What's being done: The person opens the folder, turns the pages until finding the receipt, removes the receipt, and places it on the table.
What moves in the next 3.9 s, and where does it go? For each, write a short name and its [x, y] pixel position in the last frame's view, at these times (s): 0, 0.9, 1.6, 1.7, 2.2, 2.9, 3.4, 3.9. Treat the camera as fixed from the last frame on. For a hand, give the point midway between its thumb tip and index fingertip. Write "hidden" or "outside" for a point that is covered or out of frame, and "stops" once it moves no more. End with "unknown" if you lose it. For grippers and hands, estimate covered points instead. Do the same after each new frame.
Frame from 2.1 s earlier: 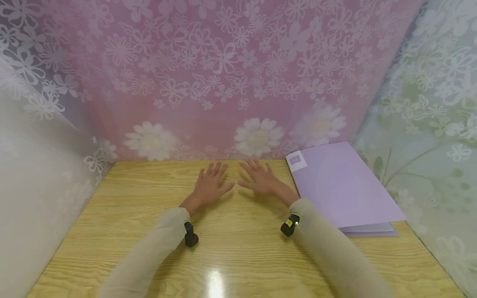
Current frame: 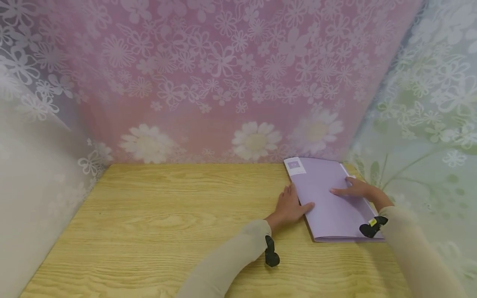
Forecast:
purple folder: [331, 199] [301, 196] [263, 194] [257, 194] [241, 195] [237, 197] stops
left hand: [307, 191] [278, 190] [239, 188] [234, 189] [217, 189] [212, 193] [213, 193] [222, 196]

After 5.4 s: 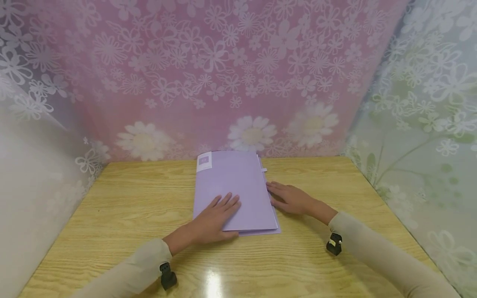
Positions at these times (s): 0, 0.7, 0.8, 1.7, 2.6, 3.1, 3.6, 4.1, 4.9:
purple folder: [233, 191] [232, 188] [231, 187] [193, 196] [187, 198] [184, 192] stops
left hand: [245, 217] [253, 207] [254, 203] [175, 173] [149, 209] [180, 195] [196, 183] [210, 187] [224, 209]
right hand: [273, 193] [273, 194] [273, 193] [274, 194] [273, 193] [273, 192] [268, 186] [266, 179] [263, 166]

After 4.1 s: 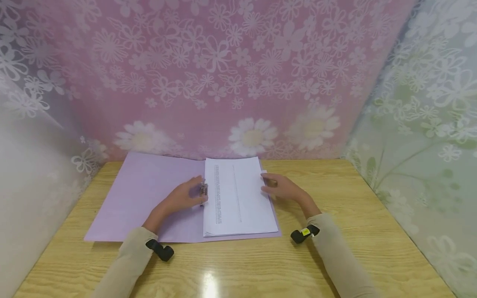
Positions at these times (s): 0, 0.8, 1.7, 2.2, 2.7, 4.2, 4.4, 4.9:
white sheet with a printed chart: [237, 196] [237, 196] [237, 196] [237, 196] [237, 196] [236, 194] [234, 194] [227, 196]
left hand: [211, 189] [224, 212] unknown
right hand: [266, 181] [264, 168] [262, 165] [261, 166] [260, 166] [259, 165] [256, 170] [248, 183]

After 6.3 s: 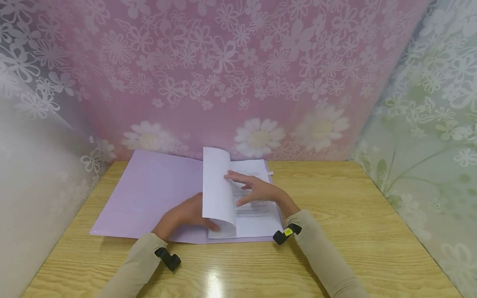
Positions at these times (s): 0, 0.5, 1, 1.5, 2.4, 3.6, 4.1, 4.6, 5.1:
white sheet with a printed chart: [218, 189] [215, 186] [211, 187] [201, 191] [190, 195] stops
white sheet with printed paragraphs: [252, 201] [252, 201] [252, 201] [252, 201] [252, 201] [252, 201] [252, 201] [252, 201] [243, 195]
left hand: [229, 213] [206, 179] [213, 176] [217, 192] [213, 198] unknown
right hand: [235, 190] [235, 190] [232, 191] [230, 193] [238, 184] [266, 170] stops

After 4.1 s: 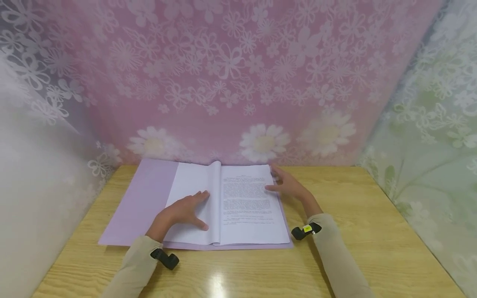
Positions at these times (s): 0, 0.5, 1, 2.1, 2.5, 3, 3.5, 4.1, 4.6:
white sheet with printed paragraphs: [250, 204] [250, 204] [249, 203] [250, 201] [250, 201] [245, 201] [244, 199] [239, 198] [236, 194]
right hand: [272, 175] [272, 175] [271, 175] [275, 167] [275, 169] [267, 181] [261, 184] [252, 187] [245, 189]

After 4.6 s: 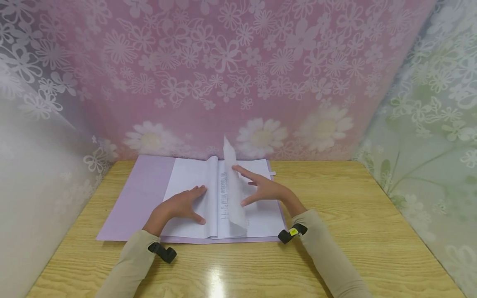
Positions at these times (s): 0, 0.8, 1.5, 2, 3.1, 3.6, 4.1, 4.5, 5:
white sheet with printed paragraphs: [233, 189] [225, 191] [223, 191] [214, 194] [193, 193] [192, 195] stops
left hand: [211, 203] [209, 191] [223, 186] [225, 192] [220, 192] unknown
right hand: [242, 184] [236, 188] [233, 189] [233, 188] [239, 182] [255, 172] [266, 170] [268, 172] [268, 173]

